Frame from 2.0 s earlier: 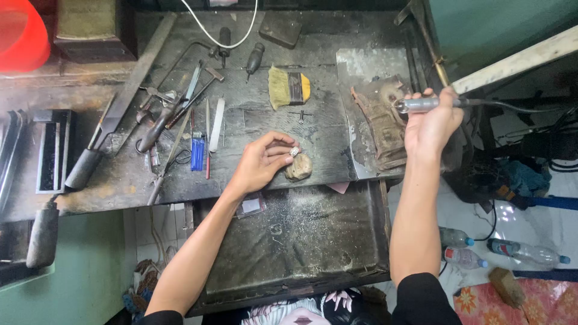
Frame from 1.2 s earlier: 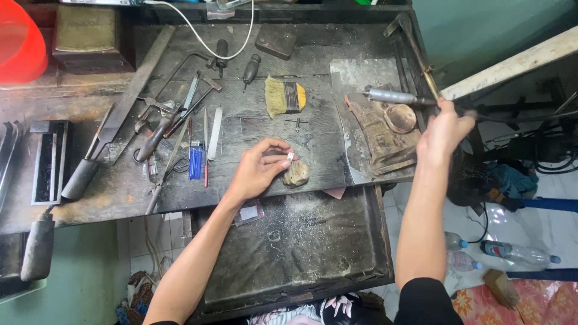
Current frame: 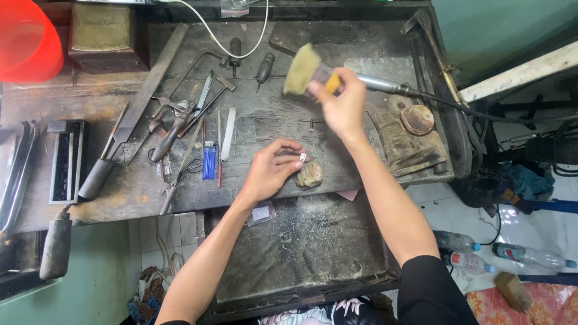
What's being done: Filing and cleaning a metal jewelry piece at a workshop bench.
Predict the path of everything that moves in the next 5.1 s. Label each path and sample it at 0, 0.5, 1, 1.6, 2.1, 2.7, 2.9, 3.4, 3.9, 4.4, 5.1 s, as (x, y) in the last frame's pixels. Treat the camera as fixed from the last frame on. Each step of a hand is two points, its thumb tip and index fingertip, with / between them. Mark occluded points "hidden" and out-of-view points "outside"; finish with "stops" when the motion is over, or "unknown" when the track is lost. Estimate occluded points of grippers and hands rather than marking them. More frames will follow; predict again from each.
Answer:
yellow-handled paintbrush: (312, 73) (334, 79) (304, 142) (343, 183) (360, 177) (365, 137) (346, 191) (372, 169) (331, 104) (338, 177) hidden
small silver ring: (303, 157) (303, 157) (266, 135) (271, 137) (274, 139) (276, 139) (276, 139) (276, 140) (273, 140) (273, 141) (266, 223)
left hand: (300, 163)/(299, 147) (300, 164)/(299, 149) (264, 140)/(260, 131) (271, 143)/(264, 133) (273, 143)/(268, 134) (275, 143)/(269, 134) (275, 144)/(270, 135) (274, 145)/(269, 136) (272, 145)/(266, 135) (272, 146)/(268, 136) (264, 228)/(263, 219)
right hand: (312, 86)/(325, 76) (337, 87)/(345, 81) (323, 146)/(303, 146) (364, 187)/(334, 184) (377, 185)/(361, 169) (369, 150)/(362, 129) (361, 196)/(338, 187) (375, 178)/(374, 165) (348, 112)/(330, 95) (363, 177)/(335, 171) (280, 172)/(277, 139)

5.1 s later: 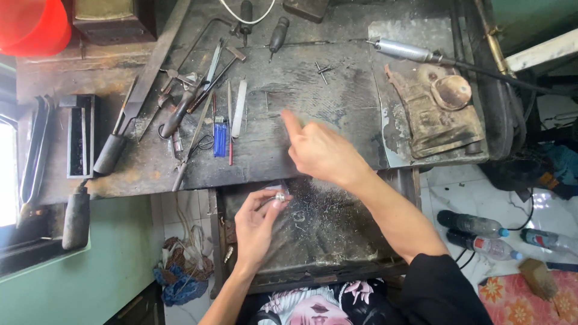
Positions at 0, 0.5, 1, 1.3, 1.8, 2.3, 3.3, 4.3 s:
yellow-handled paintbrush: hidden hidden (278, 164) (260, 144) (260, 179) (302, 200) (329, 189) (335, 199)
small silver ring: (280, 197) (280, 196) (287, 202) (288, 202) (289, 203) (285, 200) (285, 197) (301, 202)
left hand: (278, 202)/(277, 192) (277, 202)/(277, 193) (285, 207)/(284, 197) (287, 208)/(287, 199) (287, 208)/(285, 198) (281, 205)/(281, 192) (286, 199)/(286, 190) (298, 206)/(301, 198)
right hand: (296, 145)/(293, 109) (303, 150)/(279, 120) (294, 168)/(279, 156) (281, 153)/(261, 148) (275, 174)/(261, 171) (324, 211)/(316, 202) (328, 199)/(335, 185) (336, 203)/(345, 194)

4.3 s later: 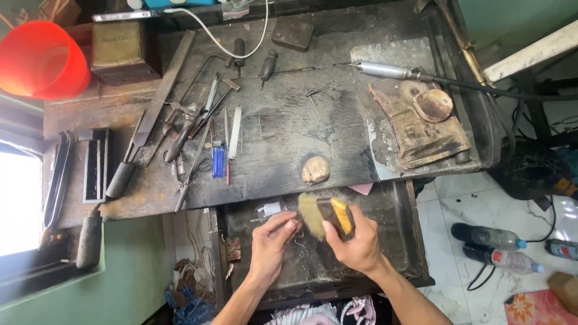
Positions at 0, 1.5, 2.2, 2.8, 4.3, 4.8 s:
yellow-handled paintbrush: (325, 216) (320, 107) stops
small silver ring: (295, 220) hidden hidden (305, 233) (314, 238) (311, 204)
small red-handled file: (227, 146) (227, 146) (227, 146) hidden (238, 149) (339, 173)
left hand: (292, 224)/(296, 216) (300, 235)/(300, 230) (306, 238)/(303, 231) (308, 238)/(305, 230) (312, 245)/(312, 236) (310, 213)/(311, 190)
right hand: (325, 219)/(334, 210) (221, 174)/(224, 158) (220, 169)/(208, 144) (211, 153)/(208, 135) (249, 189)/(249, 160) (358, 198)/(349, 199)

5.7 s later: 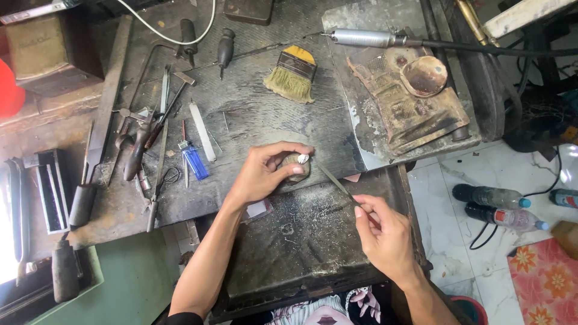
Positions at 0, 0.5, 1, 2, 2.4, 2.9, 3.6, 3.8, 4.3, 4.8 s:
small silver ring: (303, 158) (304, 161) (305, 156) (312, 170) stops
small red-handled file: (341, 187) (332, 190) (346, 186) (337, 193) (336, 193) (335, 195) (335, 196) (335, 198) (338, 198) (335, 191)
left hand: (301, 169)/(307, 151) (302, 166)/(300, 136) (299, 158)/(307, 153) (311, 179)/(314, 163) stops
right hand: (357, 210)/(358, 198) (348, 208)/(342, 194) (361, 203)/(357, 187) (351, 206)/(345, 194) (351, 207)/(345, 194) (351, 212)/(346, 198) (345, 212)/(341, 199) (346, 212)/(342, 199) (351, 211)/(347, 197) (349, 207)/(345, 194)

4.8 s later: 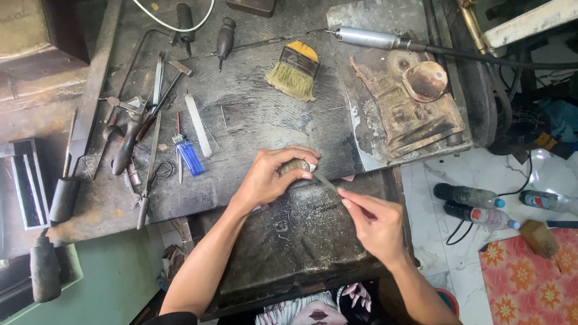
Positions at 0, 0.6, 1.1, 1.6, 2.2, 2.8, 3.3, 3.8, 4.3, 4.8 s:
small silver ring: (311, 166) (310, 166) (309, 167) (299, 157) (306, 162) stops
small red-handled file: (331, 186) (332, 189) (332, 189) (343, 188) (333, 189) stops
left hand: (309, 175)/(314, 161) (310, 176)/(313, 159) (311, 176)/(314, 159) (302, 166)/(293, 152) (307, 172)/(306, 154) (306, 174)/(302, 159) stops

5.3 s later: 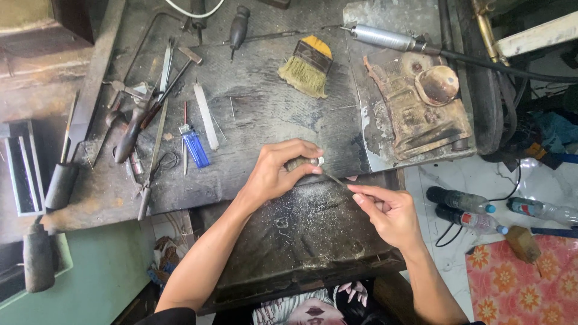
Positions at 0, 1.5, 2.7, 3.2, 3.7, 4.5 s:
yellow-handled paintbrush: (306, 66) (306, 66) (306, 66) (304, 60) (315, 87) (313, 185)
small silver ring: (319, 161) (319, 161) (269, 191) (275, 208) (280, 216) (271, 200)
small red-handled file: (343, 185) (343, 186) (349, 149) (319, 112) stops
left hand: (318, 170)/(317, 155) (319, 170)/(315, 156) (270, 196)/(269, 179) (276, 211)/(276, 203) (284, 221)/(281, 210) (274, 207)/(272, 195)
right hand: (358, 198)/(353, 187) (354, 200)/(352, 188) (362, 157)/(362, 151) (318, 74)/(327, 49) (322, 95)/(321, 76) (342, 195)/(314, 195)

